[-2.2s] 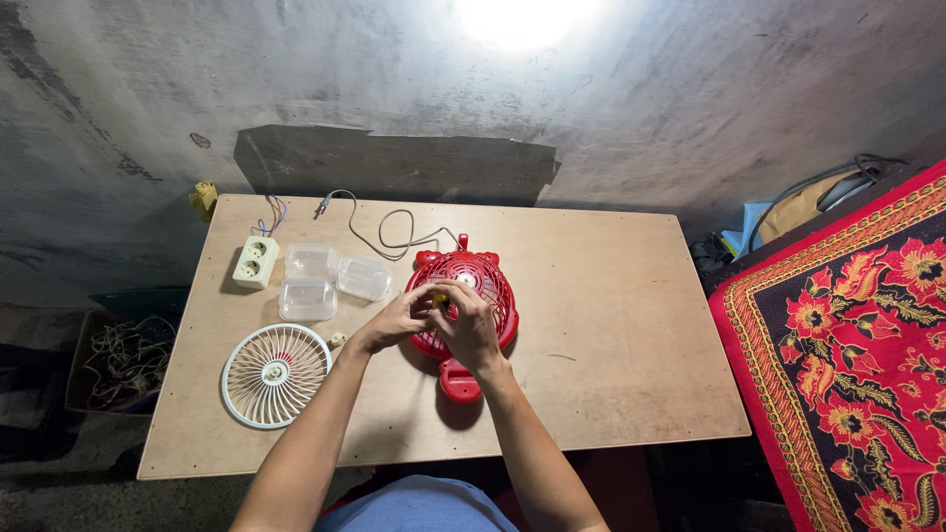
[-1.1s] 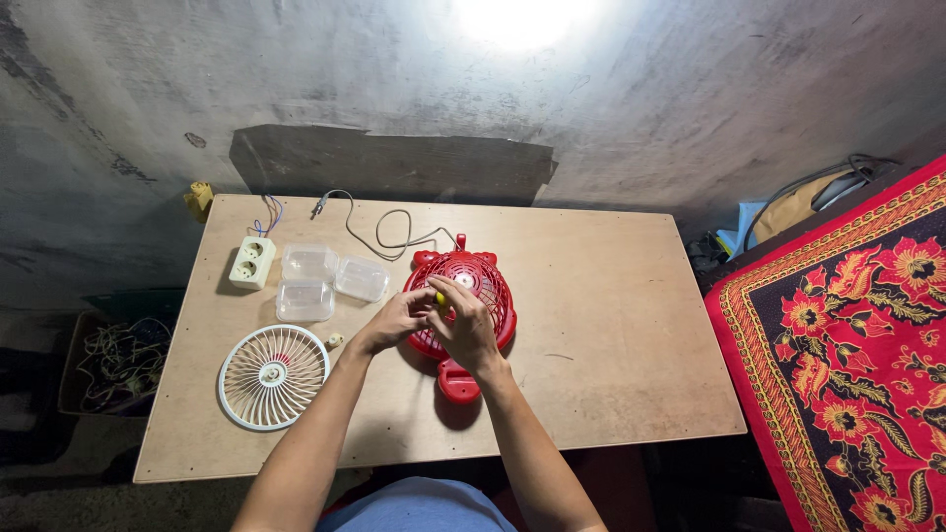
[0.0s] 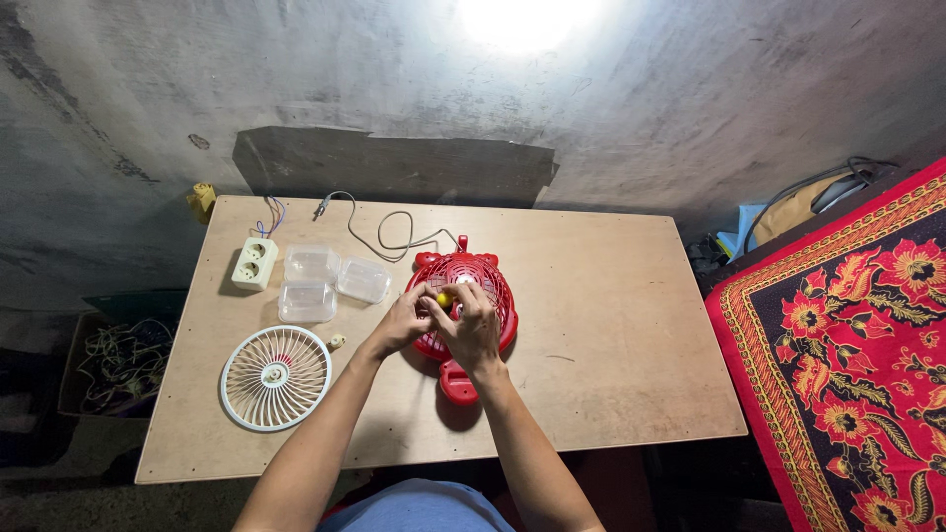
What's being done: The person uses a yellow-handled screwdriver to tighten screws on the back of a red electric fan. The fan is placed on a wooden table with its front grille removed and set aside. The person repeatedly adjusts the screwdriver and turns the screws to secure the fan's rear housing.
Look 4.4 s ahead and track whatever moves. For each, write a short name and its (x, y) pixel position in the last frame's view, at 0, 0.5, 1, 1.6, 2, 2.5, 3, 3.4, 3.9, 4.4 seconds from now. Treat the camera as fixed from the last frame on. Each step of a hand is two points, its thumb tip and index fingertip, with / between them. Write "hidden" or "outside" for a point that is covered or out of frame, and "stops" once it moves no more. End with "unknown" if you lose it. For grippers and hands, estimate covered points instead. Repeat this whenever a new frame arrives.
left hand: (435, 319)/(439, 302) (434, 323)/(446, 296) (445, 323)/(439, 302) (437, 319)/(446, 303) (447, 324)/(438, 297) (436, 319)/(443, 302) (439, 317)/(442, 278) (437, 320)/(448, 302) (448, 319)/(443, 286) (441, 316)/(447, 300)

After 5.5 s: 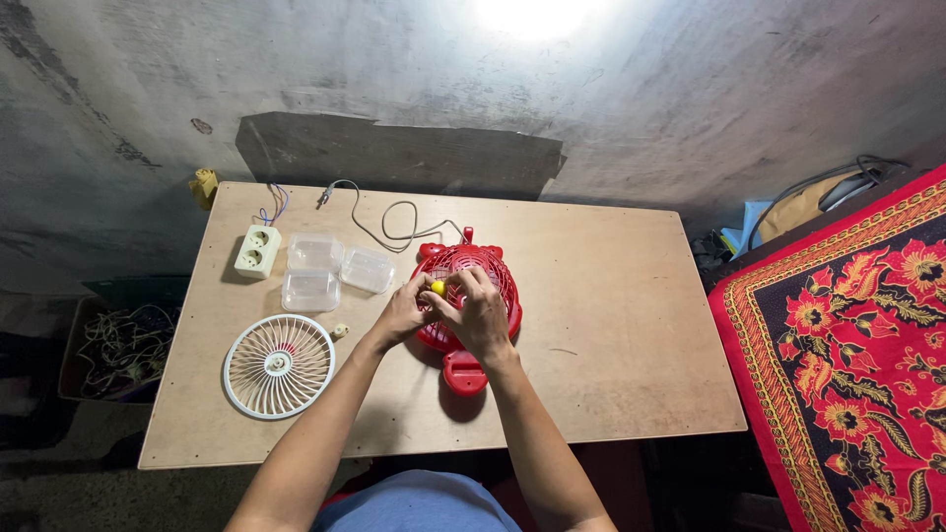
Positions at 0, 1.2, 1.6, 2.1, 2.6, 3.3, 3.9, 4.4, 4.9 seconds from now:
yellow-handled screwdriver: (438, 290) (447, 290) (446, 294) (444, 294) (449, 294) stops
left hand: (449, 313)/(437, 293) (447, 319)/(450, 282) (446, 316)/(448, 297) (437, 316)/(450, 279) (450, 315)/(442, 298) (448, 316)/(443, 302) (440, 323)/(450, 307) (454, 325)/(447, 289) (438, 316)/(448, 300)
right hand: (431, 296)/(449, 281) (446, 295)/(445, 266) (430, 305)/(442, 263) (439, 302)/(435, 273) (437, 292)/(451, 285) (434, 299)/(453, 286) (442, 316)/(441, 284) (442, 301)/(450, 287) (443, 306)/(447, 273)

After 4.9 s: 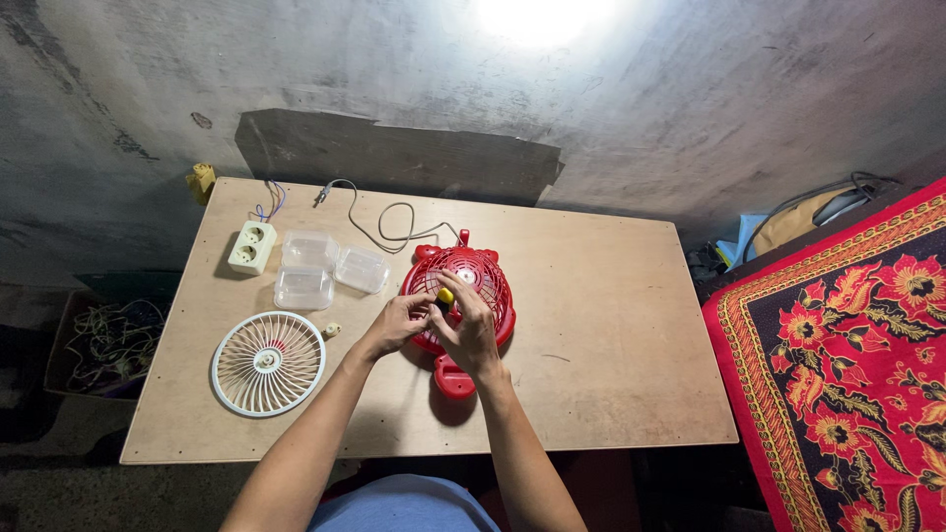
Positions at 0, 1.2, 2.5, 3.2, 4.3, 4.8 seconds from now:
left hand: (430, 317)/(440, 302) (445, 314)/(433, 302) (438, 317)/(449, 299) (440, 317)/(444, 286) (432, 325)/(448, 292) (449, 320)/(440, 299)

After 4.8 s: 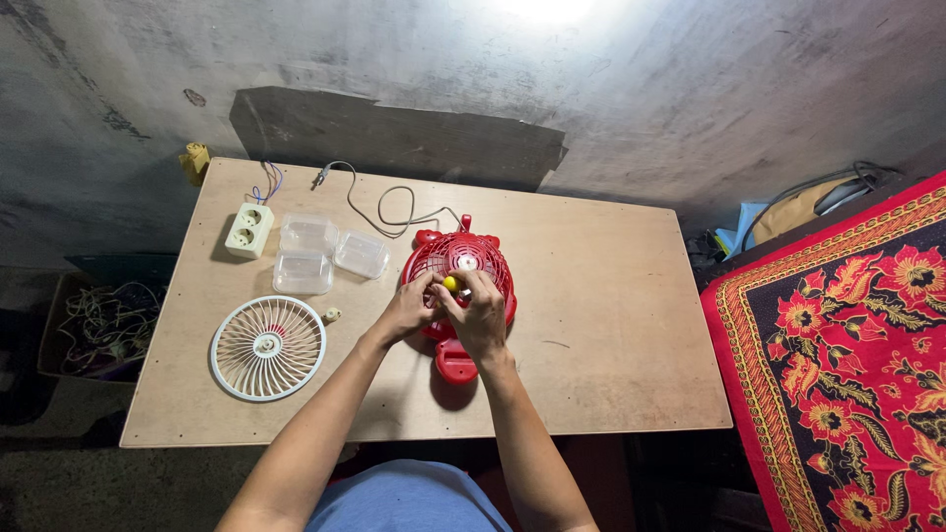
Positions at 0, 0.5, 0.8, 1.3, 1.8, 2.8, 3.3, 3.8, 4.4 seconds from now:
yellow-handled screwdriver: (449, 287) (448, 291) (449, 288) (447, 289) (444, 289) (452, 285) (473, 281) (494, 290) (488, 308)
left hand: (453, 308)/(444, 286) (434, 312)/(444, 305) (453, 309)/(436, 295) (439, 307)/(452, 291) (446, 308)/(435, 289) (453, 307)/(439, 292) (430, 319)/(432, 287) (449, 329)/(455, 316) (446, 365)/(440, 333)
right hand: (438, 287)/(451, 271) (440, 298)/(444, 256) (437, 289)/(454, 275) (439, 299)/(440, 262) (428, 290)/(448, 277) (446, 293)/(457, 271) (471, 286)/(482, 257) (484, 291)/(519, 263) (479, 307)/(496, 286)

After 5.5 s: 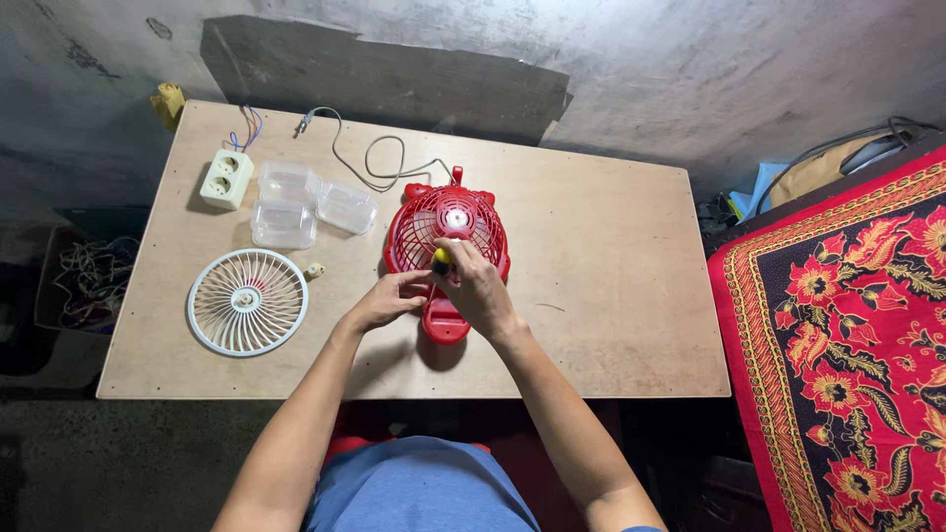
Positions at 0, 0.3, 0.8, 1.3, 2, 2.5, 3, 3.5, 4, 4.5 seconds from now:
left hand: (425, 300)/(435, 272) (431, 293)/(445, 279) (453, 287)/(440, 270) (439, 288)/(451, 271) (450, 294)/(446, 256) (441, 289)/(450, 270) (453, 282)/(436, 261) (438, 287)/(454, 255) (445, 278)/(438, 261) (442, 289)/(457, 252)
right hand: (430, 276)/(437, 240) (437, 284)/(425, 235) (426, 264)/(448, 250) (438, 286)/(428, 243) (433, 268)/(437, 242) (434, 286)/(434, 229) (436, 262)/(454, 252) (448, 282)/(432, 259) (424, 268)/(449, 250) (443, 277)/(437, 262)

